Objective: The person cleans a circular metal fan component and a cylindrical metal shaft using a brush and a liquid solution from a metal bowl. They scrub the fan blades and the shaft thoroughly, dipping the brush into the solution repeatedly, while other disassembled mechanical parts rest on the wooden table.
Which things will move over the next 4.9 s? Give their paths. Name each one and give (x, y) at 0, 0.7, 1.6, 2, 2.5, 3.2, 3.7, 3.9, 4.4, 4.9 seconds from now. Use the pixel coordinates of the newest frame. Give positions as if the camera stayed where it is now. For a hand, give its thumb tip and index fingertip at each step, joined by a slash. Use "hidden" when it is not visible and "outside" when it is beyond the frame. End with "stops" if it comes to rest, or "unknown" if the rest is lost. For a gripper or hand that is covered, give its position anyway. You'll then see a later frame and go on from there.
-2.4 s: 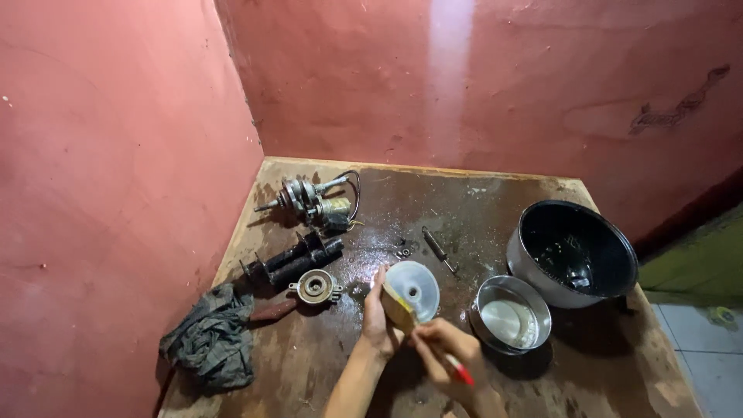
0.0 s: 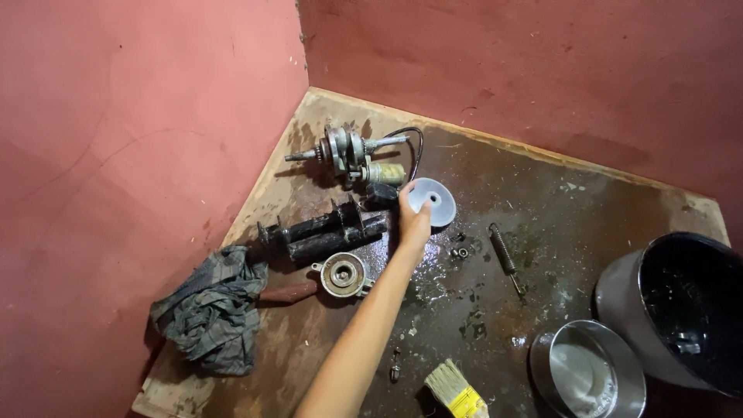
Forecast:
round silver metal fan disc: (432, 202) (338, 222) stops
paintbrush with yellow band and red tip: hidden hidden (437, 369) (470, 390) (556, 354) (518, 338) (416, 386) outside (419, 374) (401, 411)
dark metal coil spring: (503, 252) (503, 252) (503, 252) (503, 252) (424, 253) (377, 382) (353, 417) (350, 406) outside (353, 417)
left hand: (430, 205)/(417, 184) (425, 277)/(426, 268) (431, 343)/(431, 340) (423, 274)/(432, 253) (400, 244)/(413, 233) (364, 293)/(391, 283) (356, 310)/(374, 289) (358, 310)/(372, 289) (357, 314)/(373, 291) (356, 305)/(365, 283)

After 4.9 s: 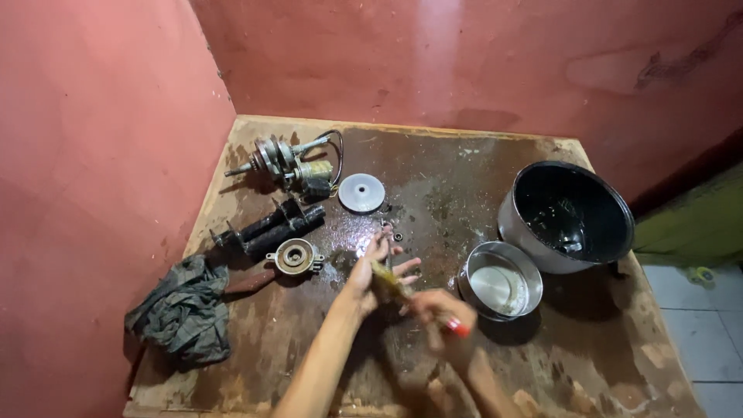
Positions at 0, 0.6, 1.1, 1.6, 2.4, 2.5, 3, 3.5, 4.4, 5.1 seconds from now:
paintbrush with yellow band and red tip: (413, 300) (424, 285) (404, 298) (431, 279) (437, 285) (431, 282) (435, 285) (435, 292) (417, 301) (436, 277)
dark metal coil spring: (382, 274) (383, 266) (386, 254) (386, 268) (385, 269) (392, 259) (386, 273) (392, 274) (383, 263) (388, 268)
left hand: (379, 235)/(386, 223) (382, 229)/(396, 235) (381, 235)/(404, 236) (384, 233)/(403, 231) (389, 238)/(401, 236) (395, 241)/(399, 231) (383, 245)/(404, 250) (397, 264)/(411, 257) (385, 287)/(390, 262) (381, 284)/(383, 267)
right hand: (422, 299)/(417, 297) (430, 297)/(427, 298) (419, 303)/(416, 304) (434, 294)/(429, 293) (438, 298)/(431, 301) (438, 295)/(433, 297) (438, 298)/(433, 296) (441, 297)/(437, 295) (424, 312)/(423, 302) (440, 298)/(436, 292)

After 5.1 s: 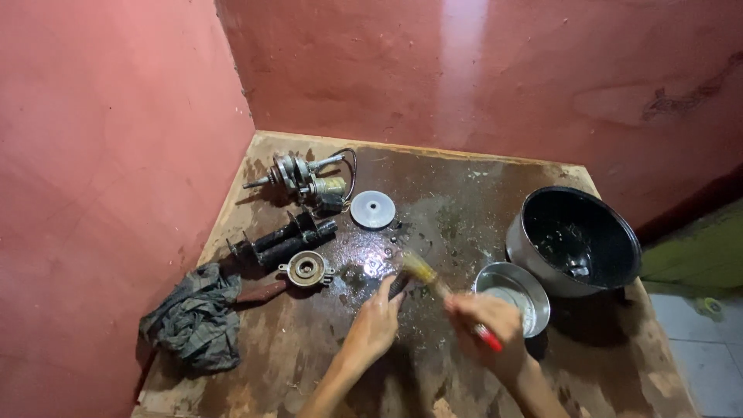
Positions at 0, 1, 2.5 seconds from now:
paintbrush with yellow band and red tip: (447, 295) (475, 274) (520, 290)
dark metal coil spring: (398, 284) (406, 269) (395, 277)
left hand: (391, 300)/(393, 283) (393, 285)/(407, 279) (404, 298)/(404, 286)
right hand: (450, 316)/(447, 309) (470, 302)/(471, 295) (523, 286)/(521, 293)

